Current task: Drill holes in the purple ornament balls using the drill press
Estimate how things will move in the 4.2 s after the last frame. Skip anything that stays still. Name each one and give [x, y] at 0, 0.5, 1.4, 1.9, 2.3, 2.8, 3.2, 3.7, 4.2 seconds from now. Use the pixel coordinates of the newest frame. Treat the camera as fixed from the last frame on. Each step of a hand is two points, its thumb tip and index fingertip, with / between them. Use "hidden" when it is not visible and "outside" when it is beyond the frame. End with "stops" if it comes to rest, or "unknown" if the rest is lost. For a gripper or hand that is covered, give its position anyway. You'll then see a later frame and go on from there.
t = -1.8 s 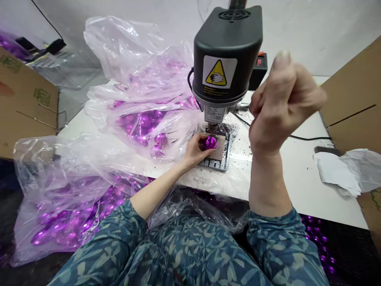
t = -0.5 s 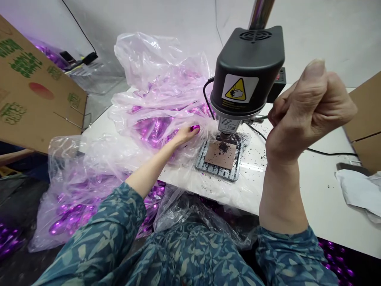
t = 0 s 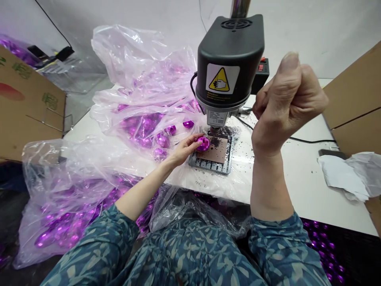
drill press feed lever: [249, 110] [252, 112] [248, 115] [248, 119] [247, 121] [247, 116] [245, 112] [249, 112] [249, 113]
purple ornament ball: [203, 144] [209, 144] [213, 145] [213, 145] [213, 145] [217, 210] hidden hidden hidden
purple ornament ball: [188, 125] [188, 125] [188, 125] [188, 125] [188, 125] [188, 125] [188, 125] [189, 126] [202, 144]
left hand: [203, 141]/[204, 135] [213, 147]/[209, 139] [217, 150]/[212, 139] [216, 149]/[212, 139] [216, 149]/[212, 139] [216, 219]/[218, 208] [204, 195]/[207, 198] [191, 127]/[192, 126] [203, 145]/[201, 134]
right hand: [287, 56]/[271, 106] [289, 66]/[272, 110] [269, 110]/[253, 139] [254, 132]/[253, 152] [253, 135]/[248, 153] [278, 60]/[270, 106] [283, 64]/[264, 108] [287, 64]/[269, 112] [283, 74]/[270, 115]

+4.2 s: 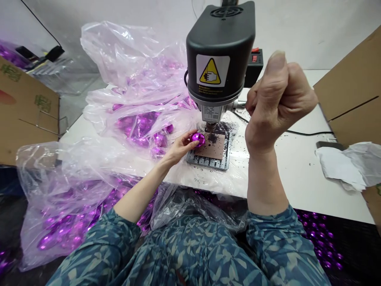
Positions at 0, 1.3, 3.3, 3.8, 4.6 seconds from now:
purple ornament ball: [198, 140] [211, 141] hidden hidden hidden
purple ornament ball: [169, 129] [169, 129] hidden [187, 136] [202, 136]
left hand: [200, 141]/[198, 131] [215, 148]/[211, 136] unknown
right hand: [274, 60]/[264, 106] [259, 107]/[247, 136] [275, 50]/[258, 103] [273, 59]/[259, 107] [272, 66]/[260, 107]

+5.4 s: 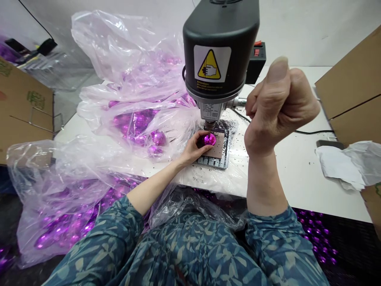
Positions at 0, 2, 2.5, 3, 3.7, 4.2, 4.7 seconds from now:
purple ornament ball: [158, 137] [158, 137] [171, 136] [186, 135] [201, 134] [209, 138] [210, 140]
left hand: [215, 147]/[209, 134] [185, 158]/[192, 155] [163, 142]/[162, 138] [189, 138]/[190, 129] [203, 134]/[201, 128] [212, 142]/[207, 132] [212, 146]/[208, 134]
right hand: [277, 64]/[257, 107] [283, 47]/[262, 103] [283, 56]/[260, 115] [283, 60]/[259, 113] [277, 69]/[266, 118] [278, 71]/[264, 120] [271, 77]/[262, 124]

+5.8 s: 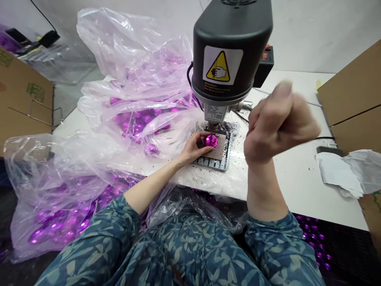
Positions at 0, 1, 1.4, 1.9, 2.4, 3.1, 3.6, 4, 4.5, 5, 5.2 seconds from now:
drill press feed lever: [249, 107] [247, 104] [248, 105] [250, 108] [249, 107] [248, 114] [247, 116] [250, 107] stops
purple ornament ball: hidden hidden [189, 133] [207, 138] [211, 142] [211, 142] [211, 142] [208, 150] hidden hidden hidden
purple ornament ball: hidden hidden hidden hidden hidden hidden hidden hidden hidden [181, 118] [189, 131]
left hand: [215, 147]/[209, 135] [174, 124]/[174, 122] [185, 128]/[188, 124] [208, 143]/[203, 131] [216, 149]/[210, 135] [215, 148]/[209, 135] [215, 148]/[209, 136] [213, 157]/[206, 146] [197, 177]/[204, 177] [184, 123]/[184, 114] [188, 130]/[186, 124]
right hand: [281, 88]/[256, 128] [302, 43]/[270, 102] [301, 55]/[272, 111] [292, 67]/[270, 114] [285, 75]/[269, 117] [260, 123]/[254, 148] [247, 139]/[248, 156] [302, 35]/[275, 91] [303, 31]/[273, 95] [301, 44]/[274, 104] [301, 46]/[276, 105]

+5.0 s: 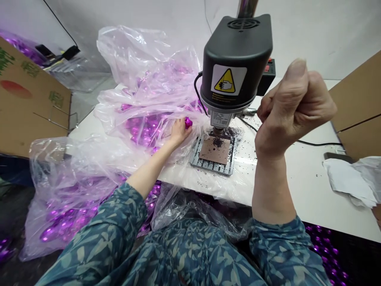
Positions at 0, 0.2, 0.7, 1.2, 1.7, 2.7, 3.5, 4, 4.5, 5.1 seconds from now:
drill press feed lever: [253, 112] [253, 113] [253, 115] [254, 115] [254, 117] [252, 122] [250, 117] [249, 113] [251, 112] [253, 115]
purple ornament ball: [187, 123] [194, 135] [206, 142] [214, 144] [216, 146] [216, 146] [213, 204] hidden hidden hidden
left hand: [190, 128]/[189, 120] [193, 134]/[191, 129] [206, 141]/[201, 136] [216, 150]/[211, 137] [220, 154]/[214, 140] [219, 154]/[214, 141] [211, 220]/[219, 214] [179, 135]/[180, 134] [182, 124]/[181, 123] [207, 146]/[205, 135]
right hand: [297, 64]/[277, 112] [297, 67]/[278, 113] [292, 76]/[276, 115] [291, 82]/[275, 118] [276, 102]/[269, 138] [253, 143]/[253, 160] [292, 73]/[273, 111] [298, 70]/[268, 113] [295, 74]/[267, 122] [284, 87]/[272, 124]

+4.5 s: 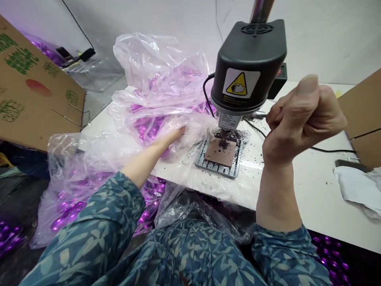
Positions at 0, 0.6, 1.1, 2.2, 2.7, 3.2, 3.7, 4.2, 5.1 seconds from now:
drill press feed lever: [262, 115] [264, 118] [265, 119] [265, 120] [265, 120] [265, 120] [269, 116] [265, 120] [262, 125]
purple ornament ball: hidden [211, 143] [204, 145] [214, 142] [220, 146] stops
left hand: [189, 125]/[187, 124] [213, 147]/[211, 136] [207, 146]/[206, 138] [217, 147]/[212, 137] [223, 154]/[218, 140] [226, 155]/[220, 141] stops
right hand: [310, 79]/[278, 126] [298, 92]/[283, 128] [300, 102]/[284, 136] [293, 109]/[276, 140] [294, 112]/[275, 141] [297, 106]/[278, 138] [315, 64]/[291, 106] [284, 112]/[273, 146] [266, 142]/[264, 159]

